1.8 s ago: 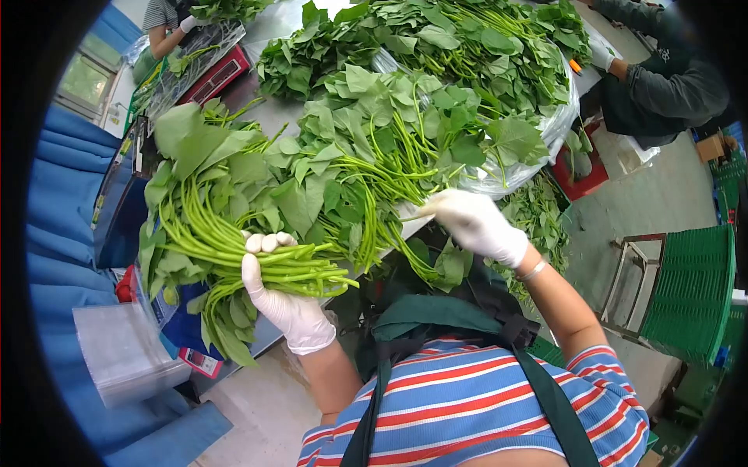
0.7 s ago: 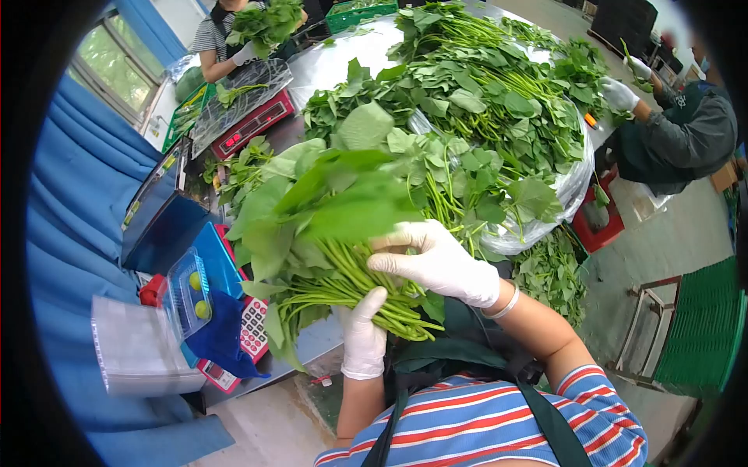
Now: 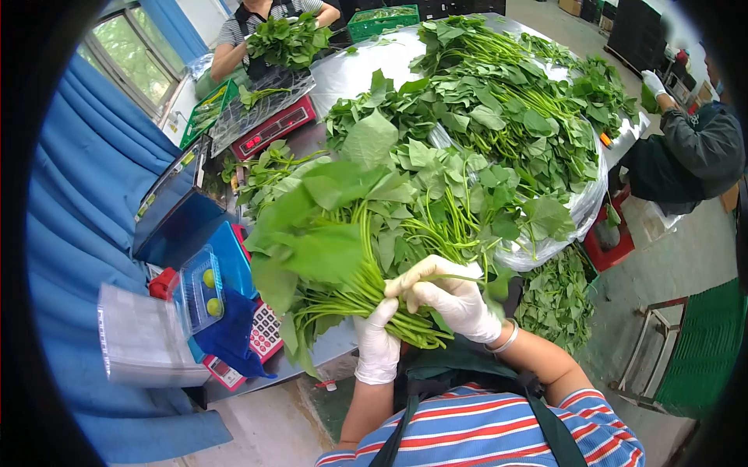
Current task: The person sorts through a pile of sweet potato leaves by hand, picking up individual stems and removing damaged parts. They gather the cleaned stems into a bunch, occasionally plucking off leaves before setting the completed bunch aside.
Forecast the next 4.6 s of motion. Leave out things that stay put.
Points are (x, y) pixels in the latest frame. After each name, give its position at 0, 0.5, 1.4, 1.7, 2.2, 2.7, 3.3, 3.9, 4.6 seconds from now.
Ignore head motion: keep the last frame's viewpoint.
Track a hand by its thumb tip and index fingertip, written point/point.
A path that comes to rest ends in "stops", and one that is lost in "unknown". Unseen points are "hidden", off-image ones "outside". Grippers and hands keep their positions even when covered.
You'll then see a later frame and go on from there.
bunch of sweet potato leaves: (339, 263) (335, 263) (283, 282) (278, 280) (292, 272) (296, 273) (312, 259) (337, 253) (270, 272)
leafy sweet potato stem: hidden hidden hidden (409, 228) (417, 229) (430, 226) (442, 182) (343, 218) hidden
left hand: (391, 302)/(384, 285) (387, 308)/(388, 292) (331, 321)/(322, 308) (330, 323)/(323, 311) (334, 317)/(327, 305) (339, 315)/(332, 304) (362, 295)/(348, 279) (378, 289)/(364, 272) (314, 292)/(306, 284)
right hand: (416, 289)/(406, 285) (428, 290)/(413, 292) (518, 222)/(514, 217) (449, 252)/(457, 242) (457, 255)/(454, 250) (438, 264)/(447, 258) (450, 240)/(455, 228) (405, 303)/(403, 290) (545, 261)/(550, 233)

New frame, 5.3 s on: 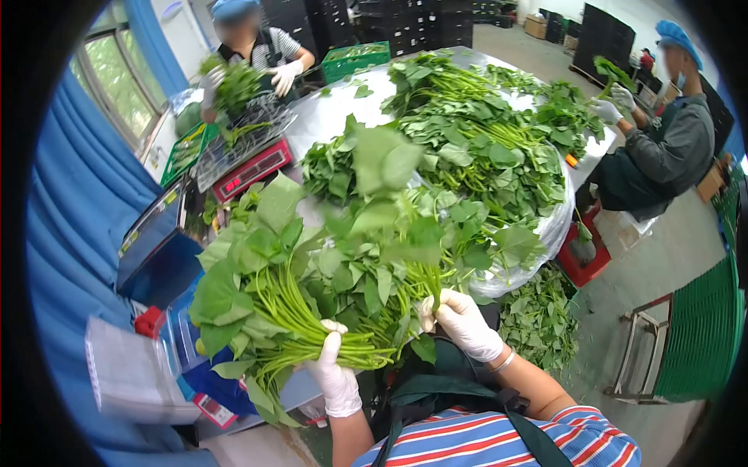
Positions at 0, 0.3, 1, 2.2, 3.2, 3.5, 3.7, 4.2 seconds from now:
bunch of sweet potato leaves: (278, 306) (288, 309) (257, 312) (264, 310) (310, 312) (246, 321) (252, 321) (260, 319)
leafy sweet potato stem: hidden hidden hidden (408, 237) (334, 270) hidden hidden hidden
left hand: (337, 336)/(320, 325) (344, 342)/(326, 327) (312, 348)/(293, 323) (312, 345)/(292, 322) (372, 351)/(344, 321) (290, 357)/(279, 334) (296, 358)/(284, 338) (299, 357)/(289, 334)
right hand: (434, 309)/(422, 314) (429, 317)/(419, 320) (377, 324)/(386, 325) (432, 283)/(425, 273) (345, 336)/(350, 328) (405, 277)/(404, 274) (408, 315)/(430, 310) (444, 245)/(450, 241)

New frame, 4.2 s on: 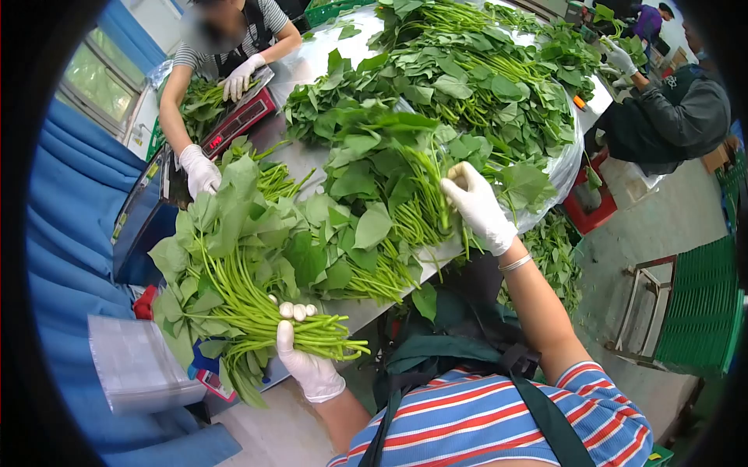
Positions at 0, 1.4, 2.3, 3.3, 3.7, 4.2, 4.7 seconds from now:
bunch of sweet potato leaves: (240, 286) (250, 276) (255, 269) (276, 266) (265, 267) (288, 269) (305, 261)
leafy sweet potato stem: (415, 158) (463, 147) (441, 80) (267, 279) hidden hidden hidden
left hand: (285, 325)/(274, 299) (295, 318)/(292, 299) (305, 312)/(295, 288) (322, 321)/(316, 280) (314, 306)/(302, 276) (347, 302)/(330, 275) (357, 299)/(339, 270)
right hand: (445, 184)/(451, 180) (466, 181)/(471, 167) (502, 146)/(478, 138) (379, 321)/(399, 315) (427, 315)/(465, 303) (352, 285)/(350, 268) (364, 285)/(358, 274)

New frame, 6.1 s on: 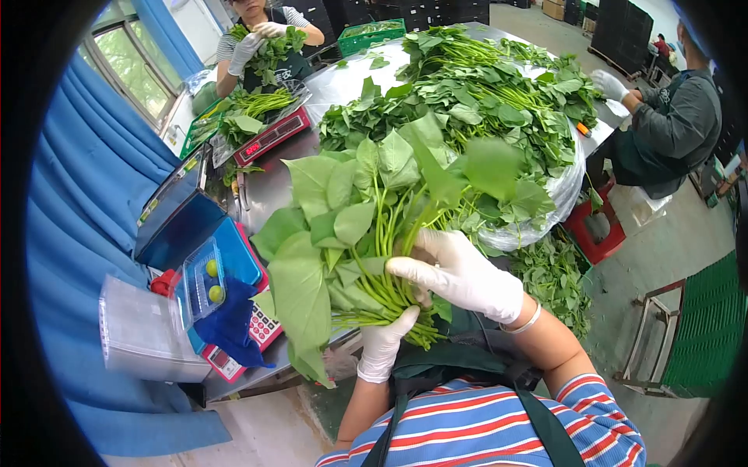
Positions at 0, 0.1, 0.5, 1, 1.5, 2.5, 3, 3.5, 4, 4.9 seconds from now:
bunch of sweet potato leaves: (368, 239) (367, 239) (337, 237) (340, 235) (355, 201) (261, 269) (280, 306) (264, 281) (283, 261) (297, 265)
left hand: (415, 307)/(401, 282) (410, 305)/(401, 285) (384, 285)/(372, 264) (388, 272)/(375, 248) (395, 321)/(393, 304) (262, 260)/(245, 248) (289, 282)/(282, 263) (301, 262)/(286, 239) (308, 250)/(297, 227) (321, 263)/(319, 242)
right hand: (395, 264)/(401, 259) (395, 266)/(407, 249) (389, 330)/(382, 247) (387, 310)/(385, 244) (392, 270)/(398, 220) (356, 247)/(345, 261) (308, 255)/(304, 230) (409, 171)/(407, 166) (370, 234)/(380, 228) (397, 241)/(393, 232)

